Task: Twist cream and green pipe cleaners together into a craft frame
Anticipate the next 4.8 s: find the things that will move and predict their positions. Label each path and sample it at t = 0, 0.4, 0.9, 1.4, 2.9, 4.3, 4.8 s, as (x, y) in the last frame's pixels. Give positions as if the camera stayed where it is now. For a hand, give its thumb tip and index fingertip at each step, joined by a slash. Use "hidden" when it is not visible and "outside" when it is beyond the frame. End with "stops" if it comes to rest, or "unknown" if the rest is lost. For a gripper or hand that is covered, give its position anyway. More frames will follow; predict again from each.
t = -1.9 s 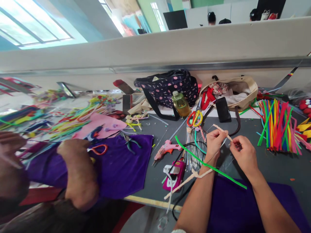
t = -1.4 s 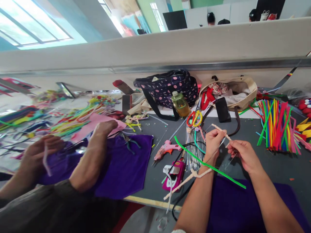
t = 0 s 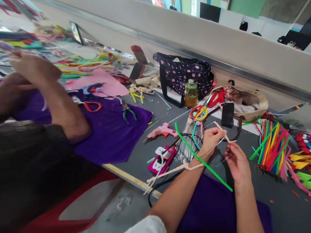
left hand: (227, 131)/(223, 138) (227, 130)/(223, 138) (230, 133)/(224, 140) (232, 135)/(224, 142) (231, 134)/(223, 141) (230, 133)/(225, 139) (226, 131)/(222, 138)
right hand: (230, 147)/(232, 144) (230, 146)/(232, 143) (234, 147)/(233, 146) (232, 149)/(230, 151) (230, 147)/(231, 149) (232, 147)/(228, 150) (230, 147)/(226, 144)

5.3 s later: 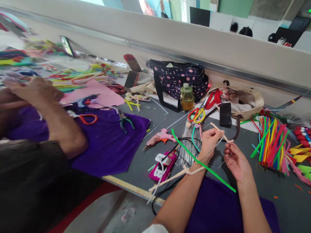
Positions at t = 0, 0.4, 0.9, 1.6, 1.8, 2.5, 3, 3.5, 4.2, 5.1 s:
left hand: (225, 131)/(220, 139) (224, 131)/(221, 139) (226, 132)/(222, 139) (229, 135)/(224, 142) (230, 135)/(224, 142) (230, 135)/(223, 143) (230, 135)/(224, 142) (228, 133)/(224, 140) (224, 130)/(219, 138) (223, 130)/(219, 138)
right hand: (230, 147)/(230, 143) (230, 146)/(231, 142) (232, 147)/(232, 144) (231, 148)/(230, 150) (231, 149)/(230, 150) (230, 148)/(230, 149) (228, 148)/(230, 150) (230, 147)/(228, 153) (230, 146)/(225, 145) (231, 146)/(231, 143)

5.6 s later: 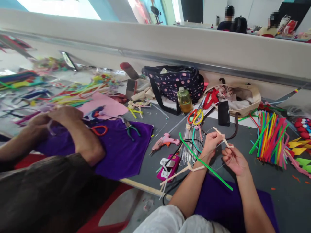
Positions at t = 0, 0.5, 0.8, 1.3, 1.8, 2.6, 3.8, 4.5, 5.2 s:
right hand: (230, 147)/(230, 147) (231, 147)/(230, 150) (229, 146)/(228, 149) (227, 145)/(228, 149) (230, 144)/(223, 149) (228, 145)/(228, 145) (228, 146)/(227, 148) (227, 147)/(226, 149) (229, 147)/(228, 151)

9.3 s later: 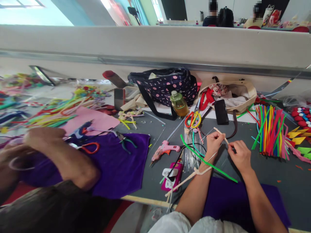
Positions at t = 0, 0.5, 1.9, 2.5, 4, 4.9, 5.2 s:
cream and green pipe cleaner wire frame: (207, 162) (205, 162) (205, 162) (206, 160) (233, 147) (224, 132) (230, 139)
left hand: (225, 134)/(221, 141) (224, 133)/(220, 140) (224, 133)/(220, 140) (224, 133)/(220, 139) (226, 137)/(230, 138) (227, 135)/(225, 129) (232, 142)/(232, 139)
right hand: (231, 146)/(229, 148) (230, 144)/(230, 147) (229, 145)/(229, 147) (233, 142)/(230, 143) (257, 138)/(256, 135) (243, 141)/(241, 139) (243, 140)/(242, 137)

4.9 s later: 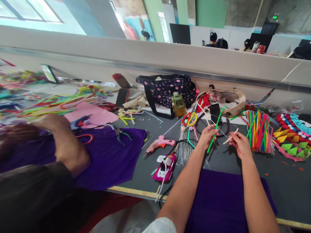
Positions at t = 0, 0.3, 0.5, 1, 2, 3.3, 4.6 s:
cream and green pipe cleaner wire frame: (216, 127) (222, 134) (225, 131) (224, 125) (227, 129) (226, 131) (227, 132)
left hand: (219, 130)/(218, 126) (223, 136)/(223, 135) (219, 130)/(224, 128) (226, 138)/(227, 127) (227, 133)/(225, 130) (227, 134)/(224, 132) (227, 135)/(225, 133)
right hand: (232, 134)/(231, 134) (233, 133)/(232, 133) (236, 132)/(236, 132) (233, 133)/(233, 132) (231, 132)/(231, 133) (239, 130)/(238, 134) (240, 130)/(240, 131)

